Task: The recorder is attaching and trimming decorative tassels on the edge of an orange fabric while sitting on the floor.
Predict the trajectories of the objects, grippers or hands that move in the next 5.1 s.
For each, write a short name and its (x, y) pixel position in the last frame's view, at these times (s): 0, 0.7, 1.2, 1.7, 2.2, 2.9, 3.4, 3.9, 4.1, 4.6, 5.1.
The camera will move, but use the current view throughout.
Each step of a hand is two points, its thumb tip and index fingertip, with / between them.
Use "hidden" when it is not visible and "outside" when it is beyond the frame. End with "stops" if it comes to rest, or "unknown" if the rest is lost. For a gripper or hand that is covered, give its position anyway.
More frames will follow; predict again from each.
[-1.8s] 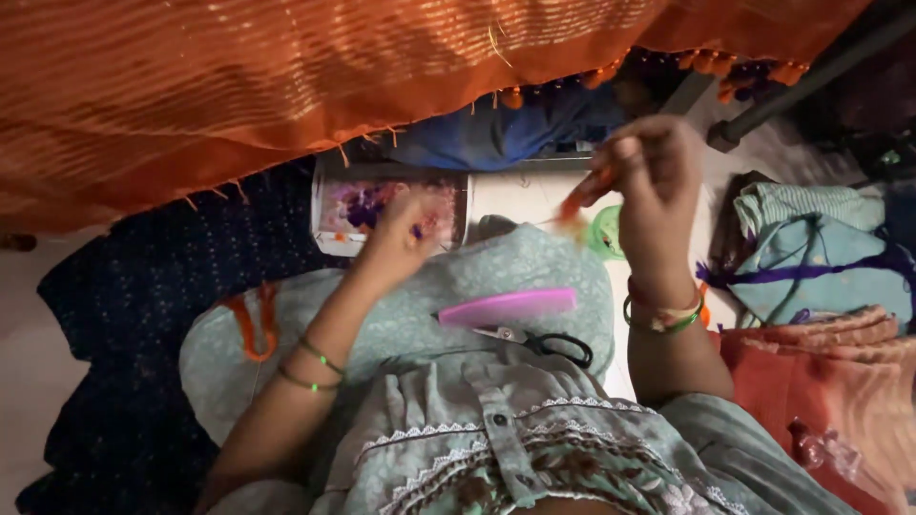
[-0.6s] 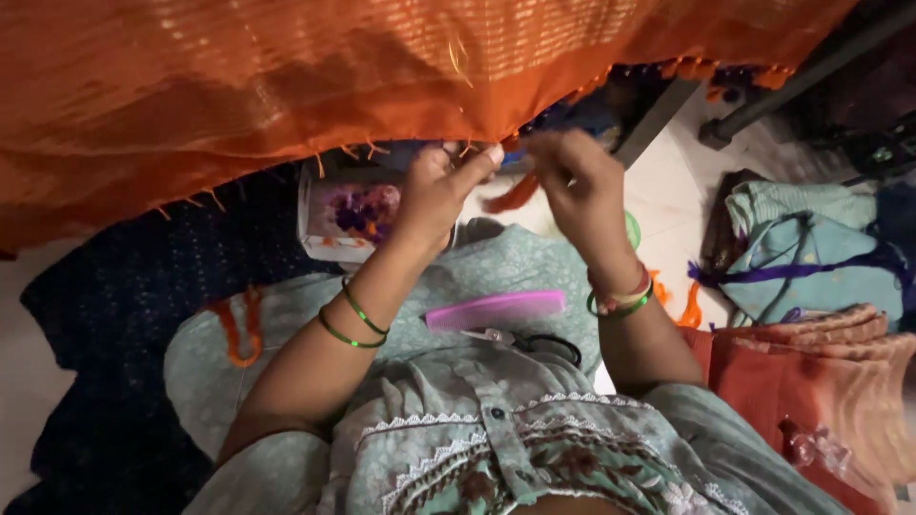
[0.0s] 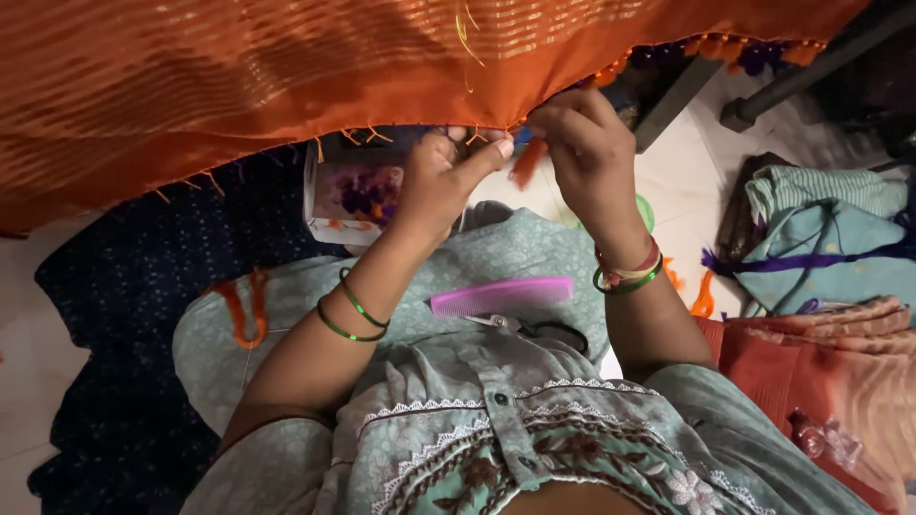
orange thread tassel: (528, 162) (520, 163) (511, 177) (503, 186) (496, 194) (499, 200) (507, 213) (512, 173) (497, 198) (499, 207) (530, 148)
long metal needle: hidden hidden hidden hidden hidden hidden hidden (588, 95) (588, 100) (578, 118) (619, 141)
orange fabric with gold stripes: (372, 66) (376, 64) (383, 39) (387, 47) (381, 51) (377, 59) (395, 58) (397, 63) (399, 65) (390, 64) (387, 58)
left hand: (505, 147)/(501, 139) (506, 148)/(502, 141) (504, 154)/(506, 148) (520, 128)/(535, 135) (525, 142)/(536, 132) (527, 135)/(531, 136) (537, 127)/(535, 115) (525, 114)/(539, 130) (516, 115)/(530, 124) (535, 143)/(538, 135) (535, 157)/(545, 149)
right hand: (550, 132)/(536, 118) (546, 134)/(533, 118) (522, 153)/(518, 136) (554, 144)/(562, 128) (551, 134)/(563, 127) (568, 101)/(589, 99) (587, 77)/(608, 78) (594, 92)/(608, 92) (603, 88)/(617, 90) (594, 107)/(605, 109) (584, 160)/(599, 165)

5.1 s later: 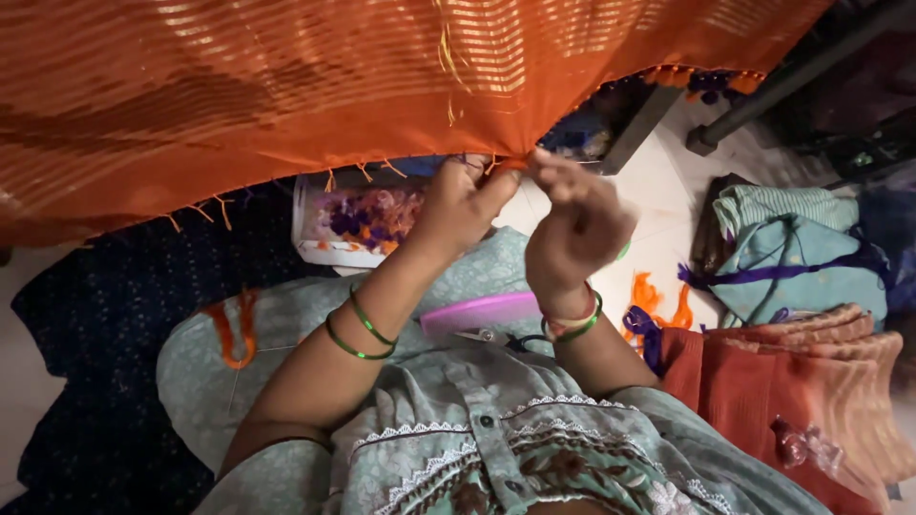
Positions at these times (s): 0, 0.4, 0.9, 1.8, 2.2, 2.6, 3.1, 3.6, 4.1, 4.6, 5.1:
orange thread tassel: (511, 166) (524, 173) (574, 175) (582, 173) (593, 188) (501, 226) (481, 189) (479, 163) (483, 191) (490, 193) (491, 189)
long metal needle: (594, 161) (635, 184) (706, 224) (738, 230) (750, 226) (463, 303) (267, 355) stops
left hand: (516, 174)/(526, 166) (503, 177)/(512, 171) (487, 161)/(494, 126) (497, 135)/(509, 139) (497, 178)/(500, 173) (492, 175)/(497, 169) (475, 177)/(489, 188) (474, 162)/(486, 163) (480, 148)/(491, 148) (478, 147)/(491, 153) (469, 169)/(475, 169)
right hand: (563, 179)/(577, 183) (612, 190)/(637, 188) (730, 227)/(756, 230) (752, 222)/(771, 226) (767, 226)/(761, 220) (565, 268)/(546, 270) (495, 160)/(489, 158) (488, 170)/(475, 183) (486, 201)/(471, 202) (495, 216)/(482, 237) (508, 210)/(492, 227)

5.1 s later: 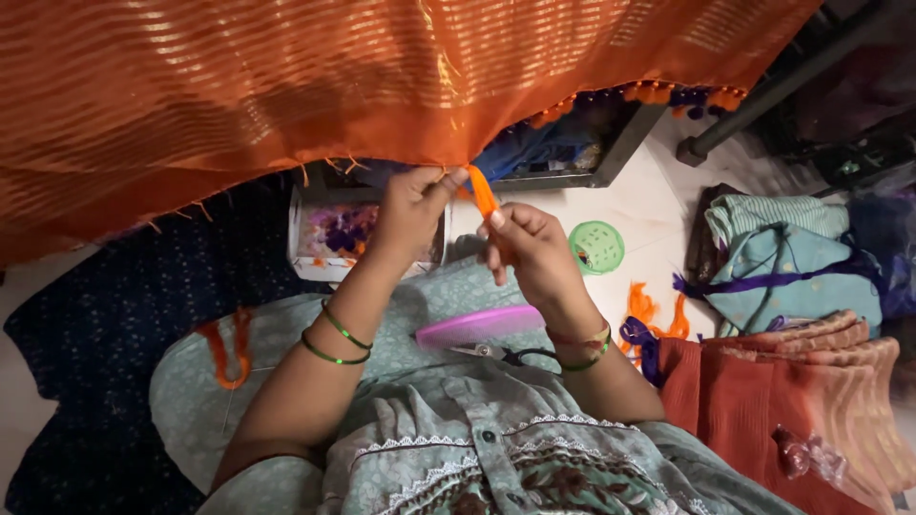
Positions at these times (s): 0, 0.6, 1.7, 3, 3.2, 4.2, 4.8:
orange thread tassel: (482, 195) (462, 198) (456, 201) (462, 194) (467, 194) (441, 189) (443, 202)
pink plastic comb: (484, 325) (484, 325) (484, 325) (475, 324) (475, 327) (512, 176) (506, 233)
left hand: (460, 175)/(467, 176) (460, 175)/(475, 184) (455, 171)/(455, 164) (468, 152)/(479, 164) (466, 150)/(481, 164) (448, 150)/(458, 157) (447, 152)/(459, 158)
right hand: (499, 214)/(485, 231) (465, 232)/(455, 241) (466, 150)/(459, 151) (493, 331)/(487, 311) (490, 332)/(484, 306) (515, 177)/(485, 169) (513, 231)/(492, 236)

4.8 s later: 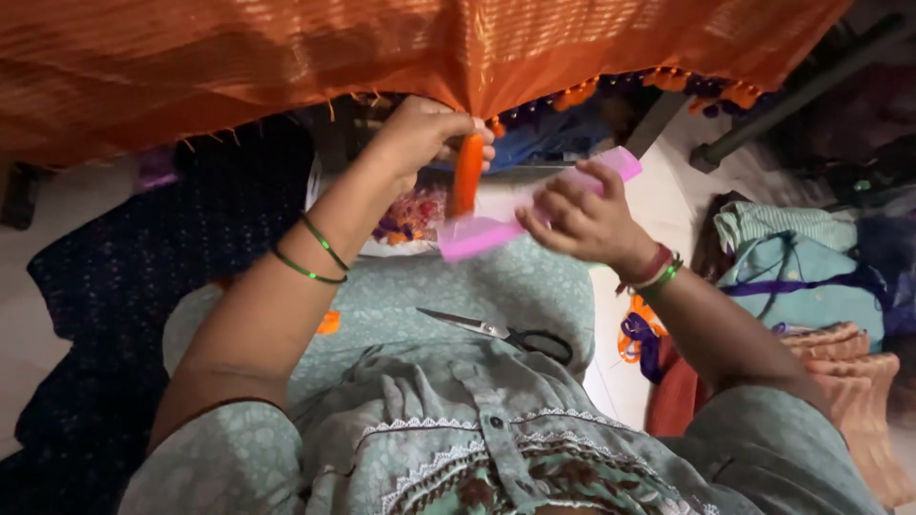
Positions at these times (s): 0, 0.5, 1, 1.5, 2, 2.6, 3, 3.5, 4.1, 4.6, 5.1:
orange thread tassel: (467, 175) (464, 122) (490, 173) (477, 155) (486, 176) (477, 177) (485, 173) (491, 160) (485, 164) (475, 147) (478, 150)
pink plastic comb: (538, 205) (471, 279) stops
thin gold thread: (475, 29) (475, 29) (475, 29) (475, 29) (475, 29) (475, 29) (475, 29) (475, 29) (483, 3) outside (516, 59)
left hand: (475, 122)/(485, 130) (470, 125)/(475, 129) (485, 138)/(476, 134) (481, 143)/(482, 147) (491, 126)/(500, 128) (481, 148)/(469, 138) (493, 131)/(499, 132) (487, 124)/(493, 126) stops
right hand: (536, 208)/(516, 212) (500, 207)/(495, 199) (504, 137)/(484, 155) (501, 124)/(491, 129) (498, 142)/(484, 156) (499, 115)/(483, 133) (502, 139)/(485, 157) (511, 151)/(505, 157) (496, 18)/(485, 23) (527, 47)/(522, 45) (533, 89)/(534, 76)

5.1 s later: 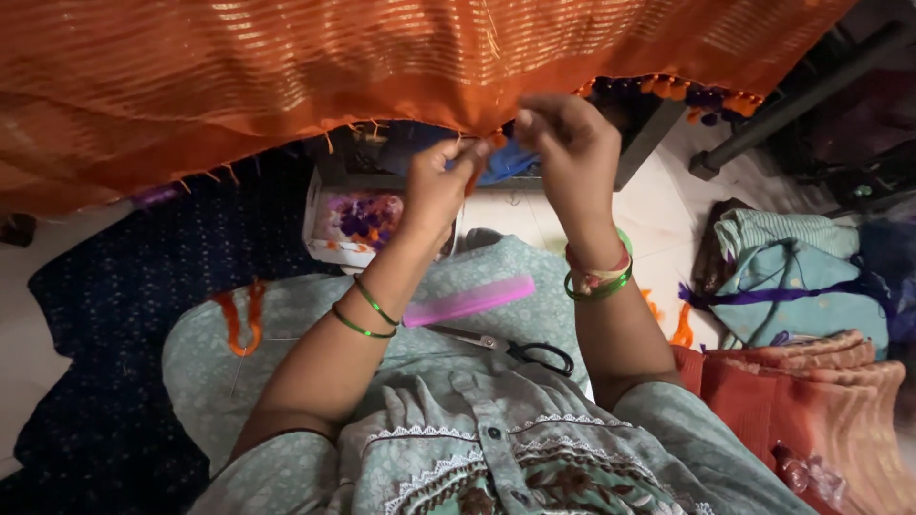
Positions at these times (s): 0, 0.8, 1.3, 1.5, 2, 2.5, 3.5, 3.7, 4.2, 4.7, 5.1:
orange thread tassel: (475, 172) (463, 165) (466, 165) (462, 180) (468, 186) (469, 172) (454, 188) stops
thin gold thread: (504, 100) hidden hidden hidden hidden (480, 193) hidden hidden hidden (476, 157) hidden
left hand: (485, 146)/(494, 149) (452, 131)/(465, 135) (458, 132)/(470, 135) (471, 139)/(484, 146) (465, 150)/(483, 146) (469, 132)/(483, 140) (464, 160)/(464, 164) (456, 155)/(460, 150) (452, 154)/(450, 148) (462, 159)/(465, 156) (463, 158)/(464, 156)
right hand: (527, 114)/(527, 102) (642, 168)/(635, 169) (719, 153)/(708, 148) (576, 165)/(576, 150) (463, 208)/(452, 154) (481, 208)/(488, 157) (461, 158)/(459, 143) (448, 135)/(452, 127) (452, 131)/(433, 110) (485, 168)/(481, 154) (498, 188)/(484, 181)

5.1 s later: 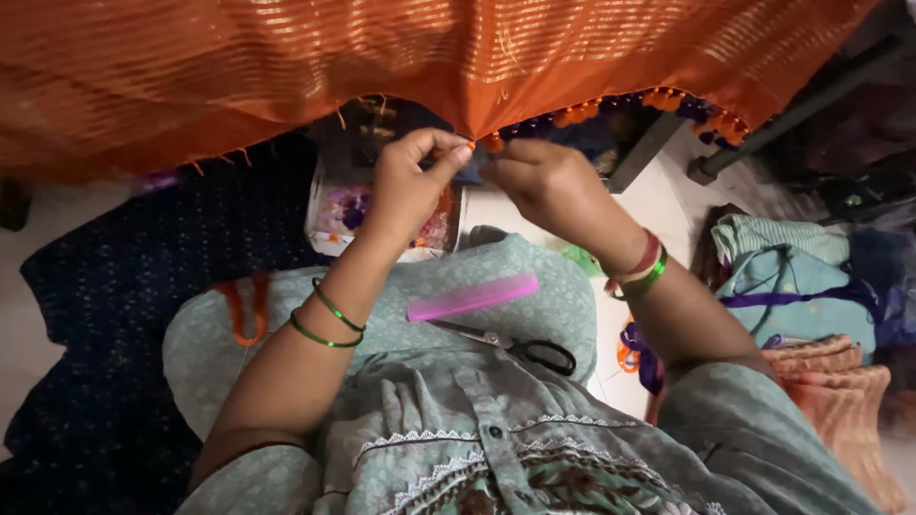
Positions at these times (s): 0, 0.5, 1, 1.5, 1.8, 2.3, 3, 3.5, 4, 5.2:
orange thread tassel: (455, 179) (451, 182) (446, 185) (451, 171) (454, 164) (458, 150) (474, 168) (466, 173) (472, 138) (471, 177)
left hand: (466, 151)/(467, 149) (450, 157)/(448, 153) (462, 150)/(463, 146) (462, 153)/(459, 141) (461, 148)/(458, 143) (467, 149)/(464, 143) (445, 121)/(446, 129) (455, 141)/(445, 135) (474, 158)/(467, 154) (464, 149)/(460, 146)
right hand: (501, 181)/(487, 173) (457, 121)/(461, 115) (471, 153)/(464, 128) (491, 165)/(475, 158) (462, 121)/(467, 108) (480, 139)/(484, 137) (490, 137)/(489, 141) (484, 140)/(487, 141) (478, 135)/(483, 137) (480, 156)/(470, 137)

